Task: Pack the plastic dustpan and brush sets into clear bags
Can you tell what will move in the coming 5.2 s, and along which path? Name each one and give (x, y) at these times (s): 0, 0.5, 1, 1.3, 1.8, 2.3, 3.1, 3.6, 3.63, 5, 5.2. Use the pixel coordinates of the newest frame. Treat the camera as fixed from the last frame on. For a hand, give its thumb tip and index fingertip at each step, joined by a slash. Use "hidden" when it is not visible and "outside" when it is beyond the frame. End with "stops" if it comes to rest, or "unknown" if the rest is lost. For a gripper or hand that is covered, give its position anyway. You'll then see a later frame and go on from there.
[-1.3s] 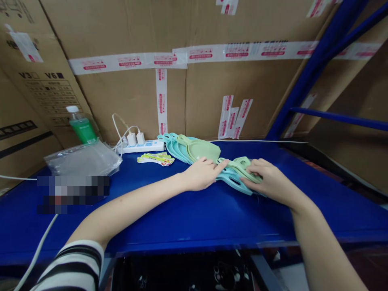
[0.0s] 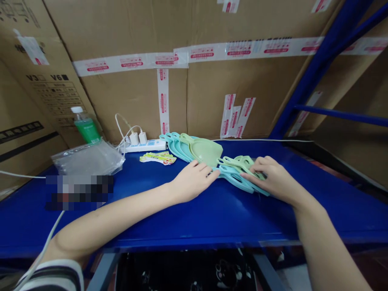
stack of blue and green brushes: (249, 175) (245, 175) (244, 175) (244, 175) (245, 175) (243, 174) (239, 172) (239, 169) (236, 169) (230, 171) (230, 171)
left hand: (205, 179)/(216, 171) (169, 195)/(177, 192) (170, 198)/(175, 197) stops
right hand: (240, 172)/(254, 182) (238, 178)/(249, 174) (238, 174)/(248, 177) (236, 180)/(251, 183) (237, 181)/(249, 182) (236, 186)/(247, 183) (230, 177)/(241, 181) (230, 168)/(238, 174) (227, 170)/(235, 175) (216, 179)/(224, 179) (219, 178)/(226, 178)

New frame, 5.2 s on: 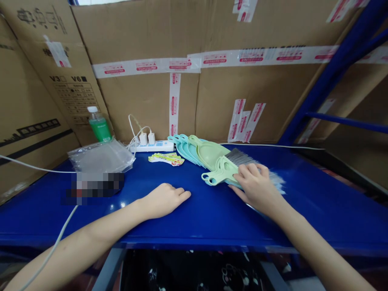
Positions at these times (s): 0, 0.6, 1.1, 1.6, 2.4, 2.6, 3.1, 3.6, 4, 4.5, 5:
stack of blue and green brushes: (240, 175) (249, 171) (249, 171) (257, 171) (254, 172) stops
right hand: (228, 180)/(235, 181) (241, 175)/(247, 177) (240, 178)/(248, 180) (244, 175)/(252, 177) (244, 164)/(255, 176) (244, 163)/(253, 174) (236, 165)/(245, 170) (241, 168)/(247, 172) (239, 162)/(253, 175) (235, 166)/(249, 175) (236, 168)/(248, 176)

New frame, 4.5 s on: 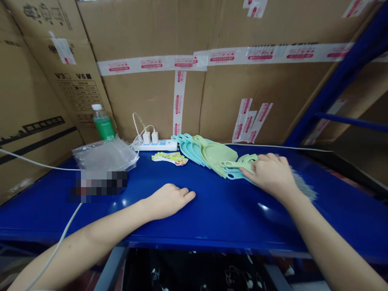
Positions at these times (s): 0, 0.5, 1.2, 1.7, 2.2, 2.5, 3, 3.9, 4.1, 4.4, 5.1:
left hand: (182, 197)/(188, 197) (182, 198)/(188, 197) (183, 198)/(188, 197) (183, 199)/(188, 197) (188, 202)/(177, 203) stops
right hand: (241, 167)/(255, 176) (242, 168)/(254, 177) (223, 168)/(232, 164) (195, 178)/(203, 185) (200, 179)/(208, 188) (201, 176)/(201, 181) (200, 180)/(201, 184) (197, 178)/(204, 184) (197, 179)/(205, 186) (199, 181)/(206, 187) (199, 177)/(203, 184)

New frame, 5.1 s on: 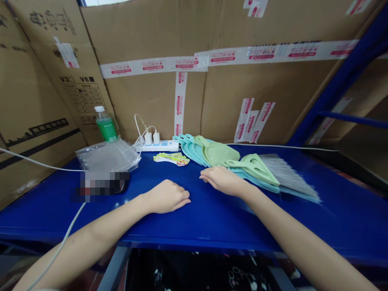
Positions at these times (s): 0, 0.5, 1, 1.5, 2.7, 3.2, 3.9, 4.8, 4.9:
green plastic dustpan: (221, 154) (221, 154) (221, 154) (221, 154) (221, 154) (220, 152) (205, 146) (196, 194) (199, 194)
green brush with gray bristles: (263, 170) (263, 170) (263, 170) (263, 170) (258, 169) (257, 169) (256, 167) (222, 184) (216, 187)
left hand: (189, 202)/(179, 204) (189, 202)/(179, 204) (189, 201)/(179, 203) (189, 201)/(179, 203) (206, 170)/(207, 171) (210, 163)/(211, 166) (198, 158)/(198, 161) (201, 221)/(209, 216) (201, 222)/(210, 218)
right hand: (201, 177)/(205, 185) (201, 178)/(205, 184) (200, 180)/(207, 186) (199, 179)/(206, 186) (234, 160)/(229, 157) (239, 166)/(236, 165) (235, 160)/(232, 160) (200, 176)/(200, 175) (195, 179)/(196, 179)

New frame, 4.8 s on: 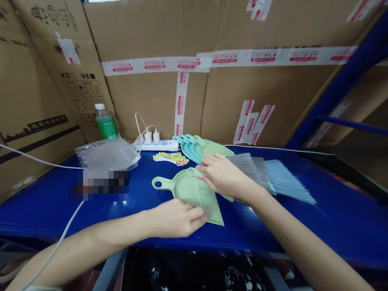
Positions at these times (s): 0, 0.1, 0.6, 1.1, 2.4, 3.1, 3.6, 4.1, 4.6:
green plastic dustpan: (195, 194) (197, 194) (198, 204) (200, 205) (202, 203) stops
green brush with gray bristles: (221, 184) (215, 187) (197, 194) (196, 193) (199, 197) stops
left hand: (199, 220)/(207, 216) (199, 221)/(208, 218) (165, 172)/(161, 180) (172, 173)/(169, 184) (183, 180)/(176, 191) (183, 183)/(176, 191) (182, 183)/(176, 191) (181, 185)/(179, 192) (181, 185)/(179, 192)
right hand: (200, 176)/(199, 175) (194, 179)/(195, 179) (178, 189)/(175, 185) (175, 184)/(171, 184) (179, 189)/(173, 179) (178, 189)/(173, 182) (177, 189)/(172, 174) (224, 160)/(223, 164) (232, 164)/(231, 164)

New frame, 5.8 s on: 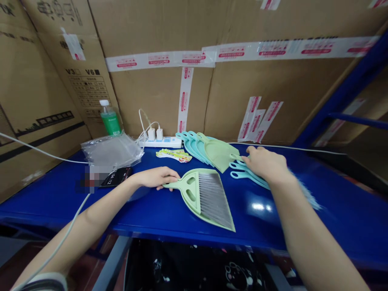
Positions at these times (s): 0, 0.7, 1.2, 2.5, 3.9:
colorful paper label: (176, 154) (176, 154) (176, 154) (175, 154) (191, 160)
left hand: (180, 181)/(180, 189) (178, 183)/(176, 190) (177, 183)/(175, 190) (174, 184)/(170, 191) (176, 184)/(169, 190)
right hand: (243, 155)/(247, 153) (210, 164)/(207, 157) (200, 172)/(195, 171) (187, 159)/(188, 162) (197, 164)/(196, 170)

